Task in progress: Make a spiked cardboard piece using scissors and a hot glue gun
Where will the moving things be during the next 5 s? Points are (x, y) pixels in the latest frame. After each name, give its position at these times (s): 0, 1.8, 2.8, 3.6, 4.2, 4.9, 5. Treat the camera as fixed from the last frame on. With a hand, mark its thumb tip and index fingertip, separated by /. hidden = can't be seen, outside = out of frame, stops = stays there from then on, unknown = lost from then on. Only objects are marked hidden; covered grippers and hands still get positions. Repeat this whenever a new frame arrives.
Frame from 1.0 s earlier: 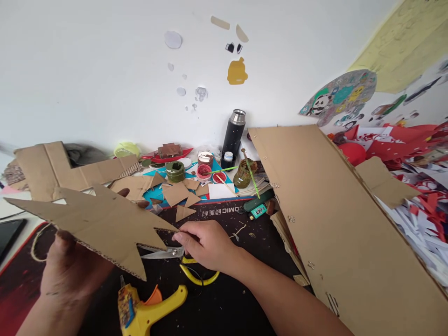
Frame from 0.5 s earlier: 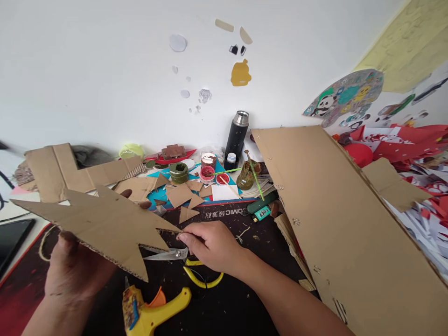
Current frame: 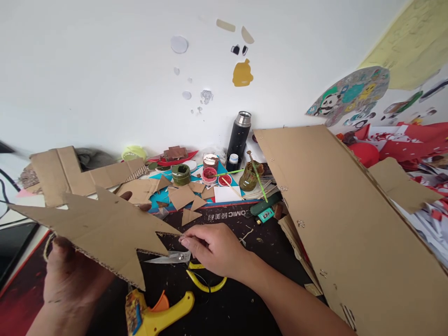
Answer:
spiked cardboard piece: (104, 229) (89, 236) (100, 226) (124, 229) (119, 213) (123, 201) (123, 200)
left hand: (50, 234)/(86, 189) (8, 229)/(66, 192) (40, 222)/(97, 191) (74, 231)/(118, 199) (119, 221)/(126, 211) (127, 213)/(111, 230) (125, 212)/(112, 227)
right hand: (183, 241)/(180, 247) (178, 248)/(172, 246) (187, 237)/(189, 223) (184, 233)/(184, 222) (185, 233)/(183, 229) (185, 228)/(185, 236) (186, 226)/(187, 233)

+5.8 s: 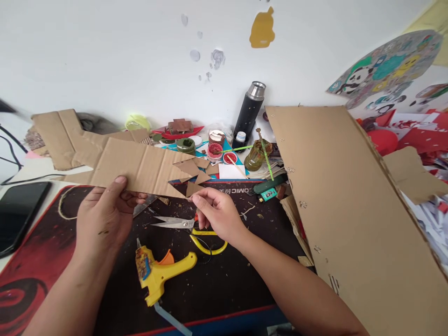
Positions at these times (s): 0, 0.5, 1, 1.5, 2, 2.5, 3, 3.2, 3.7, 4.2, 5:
spiked cardboard piece: (130, 165) (129, 165) (117, 164) (121, 166) (123, 166) (130, 164) (158, 179) (163, 181) (100, 160) (82, 160) (81, 160)
red and yellow scissors: (193, 225) (193, 225) (193, 225) (193, 223) (200, 222) (203, 209) (196, 229) (200, 237) (186, 200) (182, 216) (186, 219)
left hand: (135, 177)/(121, 192) (129, 177)/(119, 186) (120, 172)/(114, 179) (122, 174)/(119, 177) (123, 175)/(120, 176) (128, 175)/(126, 174) (142, 188)/(148, 186) (145, 190)/(150, 189) (98, 170)/(91, 174) (82, 171)/(74, 174) (85, 170)/(83, 176)
right hand: (189, 196)/(190, 203) (188, 200)/(189, 207) (184, 219)/(184, 213) (216, 235)/(206, 224) (219, 235)/(212, 227) (211, 232)/(215, 224) (192, 229)/(196, 220) (184, 227)/(192, 217) (183, 198)/(182, 195) (193, 216)/(173, 215) (168, 229)/(171, 221)

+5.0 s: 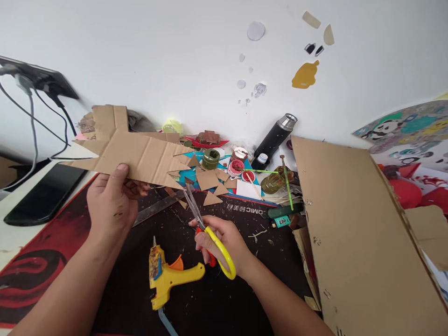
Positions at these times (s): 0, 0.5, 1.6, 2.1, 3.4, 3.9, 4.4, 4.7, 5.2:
spiked cardboard piece: (132, 156) (134, 157) (135, 158) (127, 156) (117, 153) (116, 155) (135, 159) (147, 163) (156, 167)
left hand: (134, 165)/(128, 169) (138, 167)/(132, 174) (138, 170)/(133, 174) (128, 166)/(123, 173) (119, 166)/(115, 169) (117, 165)/(107, 177) (134, 167)/(126, 179) (144, 170)/(138, 180) (156, 174)/(148, 182)
right hand: (190, 235)/(188, 226) (188, 237)/(189, 229) (189, 237)/(188, 232) (191, 235)/(192, 228) (185, 247)/(195, 233) (215, 233)/(211, 218) (219, 237)/(214, 232) (207, 222)/(207, 232) (197, 205)/(195, 221)

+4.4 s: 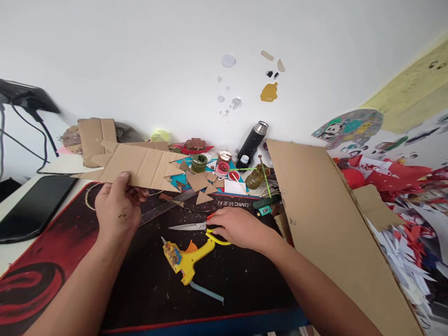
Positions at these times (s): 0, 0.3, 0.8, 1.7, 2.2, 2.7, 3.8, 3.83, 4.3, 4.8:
spiked cardboard piece: (133, 165) (144, 168) (154, 171) (156, 171) (159, 173) (158, 172) (160, 172) (160, 173) (162, 173) (158, 172)
left hand: (133, 172)/(125, 184) (143, 174)/(136, 184) (154, 176)/(146, 185) (155, 177)/(147, 186) (159, 180)/(154, 188) (158, 178)/(152, 186) (159, 178)/(147, 188) (159, 178)/(148, 188) (162, 179)/(152, 187) (158, 179)/(150, 186)
right hand: (213, 230)/(208, 227) (201, 215)/(203, 225) (193, 199)/(191, 215) (189, 211)/(192, 210) (192, 210)/(195, 220) (191, 212)/(190, 207) (196, 203)/(193, 213) (197, 203)/(193, 213) (193, 208)/(193, 219) (190, 212)/(192, 215)

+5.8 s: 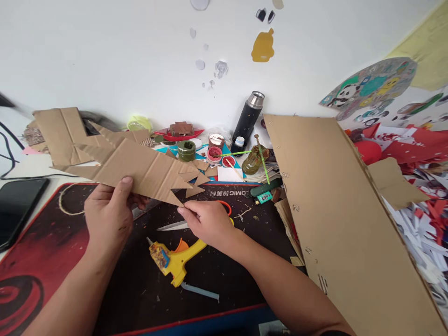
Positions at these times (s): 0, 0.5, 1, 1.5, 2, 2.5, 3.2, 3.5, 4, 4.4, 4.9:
spiked cardboard piece: (133, 168) (128, 166) (140, 170) (125, 168) (155, 177) (150, 184) (135, 181) (135, 181) (138, 181) stops
left hand: (135, 177)/(131, 186) (129, 176)/(124, 185) (138, 179)/(132, 187) (125, 173)/(116, 187) (148, 182)/(143, 191) (129, 203)/(156, 194) (116, 186)/(143, 159) (115, 182)/(142, 158) (117, 181)/(140, 157) (118, 182)/(140, 158) (120, 183)/(137, 155)
right hand: (178, 209)/(189, 223) (174, 212)/(175, 210) (176, 207)/(178, 218) (181, 200)/(182, 211) (201, 180)/(200, 194) (197, 185)/(199, 200) (195, 186)/(190, 203) (199, 183)/(193, 200) (194, 187)/(189, 206) stops

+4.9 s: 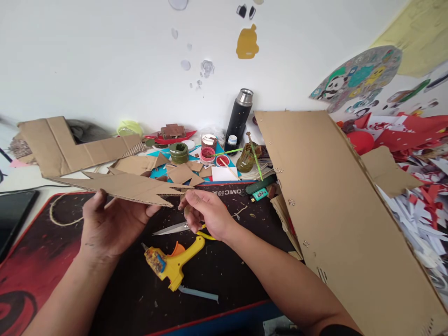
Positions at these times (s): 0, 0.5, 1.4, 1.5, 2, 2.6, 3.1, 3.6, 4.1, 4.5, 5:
spiked cardboard piece: (128, 188) (96, 181) (97, 180) (97, 180) (63, 183) (76, 180) (73, 181) (75, 181) (93, 179) (97, 180) (99, 180)
yellow hot glue gun: (171, 265) (171, 265) (173, 265) (173, 265) (167, 254) (209, 193) (216, 177) (200, 184) (203, 191) stops
left hand: (104, 189)/(125, 160) (71, 180)/(99, 154) (72, 172)/(103, 166) (73, 173)/(103, 167) (54, 174)/(94, 169) (50, 179)/(94, 171) (49, 174)/(96, 173) (64, 175)/(93, 170) (65, 170)/(102, 161) (73, 168)/(103, 156) (78, 170)/(106, 161)
right hand: (186, 189)/(182, 208) (156, 235)/(166, 235) (185, 269)/(176, 252) (183, 266)/(176, 253) (176, 270)/(166, 249) (202, 190)/(196, 201) (207, 176)/(198, 194) (189, 183)/(186, 197) (194, 189)/(193, 206) stops

